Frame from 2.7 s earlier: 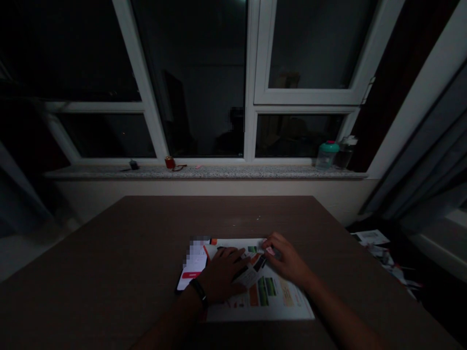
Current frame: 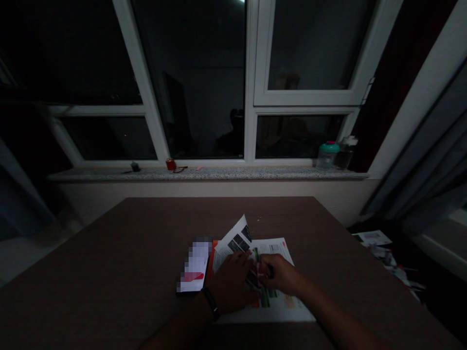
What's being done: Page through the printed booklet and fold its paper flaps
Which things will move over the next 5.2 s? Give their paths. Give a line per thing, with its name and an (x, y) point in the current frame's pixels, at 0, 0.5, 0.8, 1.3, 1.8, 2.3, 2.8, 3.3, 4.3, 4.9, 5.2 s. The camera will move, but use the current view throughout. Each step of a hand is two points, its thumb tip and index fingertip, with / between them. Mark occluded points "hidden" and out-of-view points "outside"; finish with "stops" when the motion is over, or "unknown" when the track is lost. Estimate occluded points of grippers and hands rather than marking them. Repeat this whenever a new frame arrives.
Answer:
loose printed paper sheet: (239, 253) (240, 254) (240, 254) (240, 254) (240, 253) (240, 253) (244, 270) (243, 271) (242, 277) stops
small pink craft knife: (258, 269) (260, 280) (260, 268) (260, 275) (258, 268) (257, 262) (258, 271) (262, 263) (261, 270) (260, 265) (263, 263)
left hand: (259, 299)/(258, 264) (261, 301)/(257, 264) (257, 293)/(257, 268) (256, 292)/(257, 268) (255, 292)/(257, 267) (254, 294)/(257, 263) (258, 286)/(256, 280) (255, 289)/(263, 273) (252, 291)/(254, 283) (255, 294)/(261, 276) (254, 292)/(261, 273)
right hand: (264, 281)/(265, 278) (267, 302)/(268, 291) (262, 277)/(265, 274) (266, 294)/(268, 287) (263, 279)/(264, 276) (262, 268)/(261, 266) (262, 282)/(262, 279) (263, 265)/(264, 266) (262, 271)/(259, 271) (262, 265)/(265, 266) (263, 265)/(264, 263)

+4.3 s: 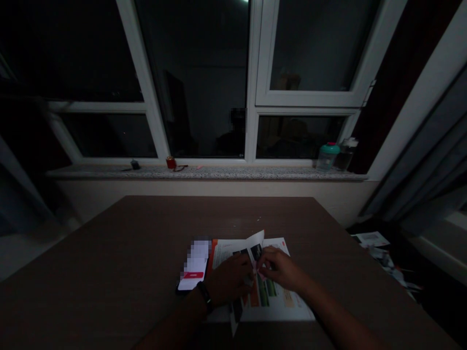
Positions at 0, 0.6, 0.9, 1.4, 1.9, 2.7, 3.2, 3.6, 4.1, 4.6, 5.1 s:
loose printed paper sheet: (242, 276) (243, 277) (245, 278) (246, 280) (245, 279) (246, 280) (241, 288) (239, 291) (235, 294) stops
small pink craft knife: (261, 269) (260, 264) (263, 262) (262, 259) hidden hidden (259, 264) (262, 262) (258, 275) (259, 261) (265, 252)
left hand: (252, 290)/(254, 282) (255, 292)/(261, 275) (254, 291)/(261, 272) (253, 290)/(258, 272) (253, 291)/(259, 272) (253, 291)/(258, 272) (256, 287)/(254, 281) (256, 292)/(257, 277) (254, 290)/(256, 281) (250, 289)/(253, 281) (253, 291)/(260, 270)
right hand: (262, 270)/(259, 270) (262, 265)/(265, 266) (263, 264)/(264, 262) (263, 260)/(263, 260) (263, 271)/(263, 277) (264, 265)/(263, 272) (264, 263)/(261, 267) (265, 265)/(265, 265) (263, 276)/(260, 278) (261, 263)/(258, 264) (265, 254)/(263, 256)

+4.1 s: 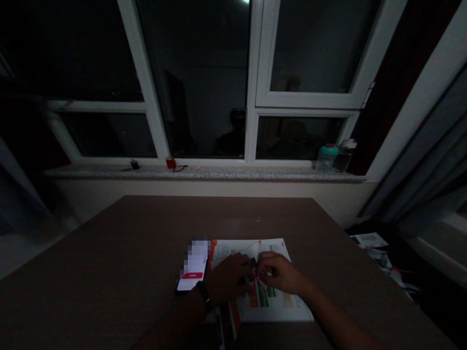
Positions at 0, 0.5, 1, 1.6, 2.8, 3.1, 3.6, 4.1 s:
small pink craft knife: (257, 275) (258, 261) (264, 253) (260, 267) (259, 256) (259, 251) (258, 257) (257, 258)
left hand: (253, 291)/(255, 281) (249, 290)/(252, 282) (252, 291)/(259, 271) (252, 286)/(254, 279) (253, 296)/(258, 276) stops
right hand: (262, 276)/(259, 278) (260, 264)/(257, 264) (264, 254)/(262, 256) (261, 271)/(258, 271) (261, 262)/(260, 266) (262, 255)/(261, 261) (262, 262)/(259, 268) (263, 264)/(261, 269)

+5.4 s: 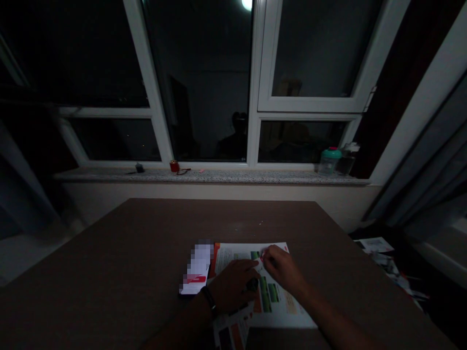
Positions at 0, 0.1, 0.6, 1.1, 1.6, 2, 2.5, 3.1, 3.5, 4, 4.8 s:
small pink craft knife: (263, 256) (263, 255) (261, 255) (261, 250) (262, 251) (261, 257) (261, 253) (261, 254) (259, 260) stops
left hand: (257, 300)/(261, 282) (256, 300)/(261, 282) (257, 295)/(262, 273) (257, 298)/(261, 276) (257, 298)/(261, 277) (255, 295)/(261, 265) (256, 297)/(259, 270) (255, 296)/(259, 270) (253, 290)/(259, 264) (255, 296)/(258, 263) (254, 297)/(259, 264)
right hand: (267, 260)/(267, 264) (267, 258)/(267, 263) (266, 260)/(264, 264) (266, 254)/(265, 258) (265, 254)/(266, 259) (266, 262)/(267, 265) (265, 256)/(266, 263) (265, 259)/(266, 264) (265, 267)/(266, 270) (264, 274)/(266, 277) (264, 267)/(264, 271)

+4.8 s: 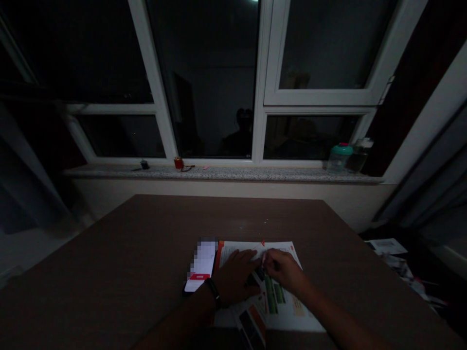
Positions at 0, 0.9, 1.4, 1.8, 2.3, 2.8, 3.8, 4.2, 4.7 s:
loose printed paper sheet: (248, 297) (245, 299) (241, 301) (239, 303) (239, 303) (246, 299) (265, 287) (276, 278) (274, 269)
small pink craft knife: (264, 261) (265, 266) (267, 262) (271, 255) (271, 254) (275, 251) (270, 262) (282, 256) (274, 267)
left hand: (258, 296)/(264, 262) (266, 297)/(264, 272) (264, 300)/(266, 276) (265, 300)/(265, 280) (264, 301)/(266, 280) (261, 291)/(264, 265) (253, 273)/(256, 258) (258, 293)/(262, 263) (262, 292)/(262, 261)
right hand: (269, 266)/(269, 269) (271, 275)/(273, 278) (272, 270)/(273, 274) (274, 258)/(274, 262) (275, 254)/(275, 259) (275, 254)/(273, 254) (265, 269)/(267, 262) (277, 262)/(278, 259) (268, 277)/(268, 268)

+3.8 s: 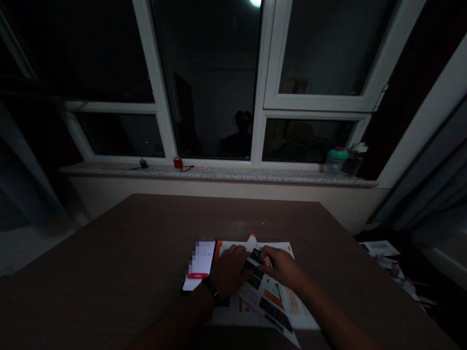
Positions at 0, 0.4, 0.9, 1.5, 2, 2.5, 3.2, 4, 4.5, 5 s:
loose printed paper sheet: (261, 287) (273, 278) (270, 269) (268, 264) (266, 262) (263, 274) (261, 281) (264, 279) (269, 282) (265, 284)
small pink craft knife: (267, 262) (279, 256) (271, 266) (271, 263) (274, 254) (277, 252) (280, 251) (282, 247) (278, 248) (272, 252)
left hand: (250, 272)/(253, 258) (255, 292)/(259, 263) (259, 291)/(259, 261) (252, 267)/(251, 259) (257, 282)/(256, 280) (259, 289)/(258, 285) (257, 294)/(262, 273) (253, 289)/(259, 264) (261, 312)/(269, 277) (257, 287)/(266, 274)
right hand: (262, 269)/(264, 262) (274, 262)/(274, 259) (265, 276)/(265, 267) (268, 267)/(266, 266) (271, 257)/(269, 256) (274, 253)/(273, 253) (278, 255)/(277, 252) (282, 256)/(278, 243) (276, 255)/(273, 245) (269, 257)/(266, 248)

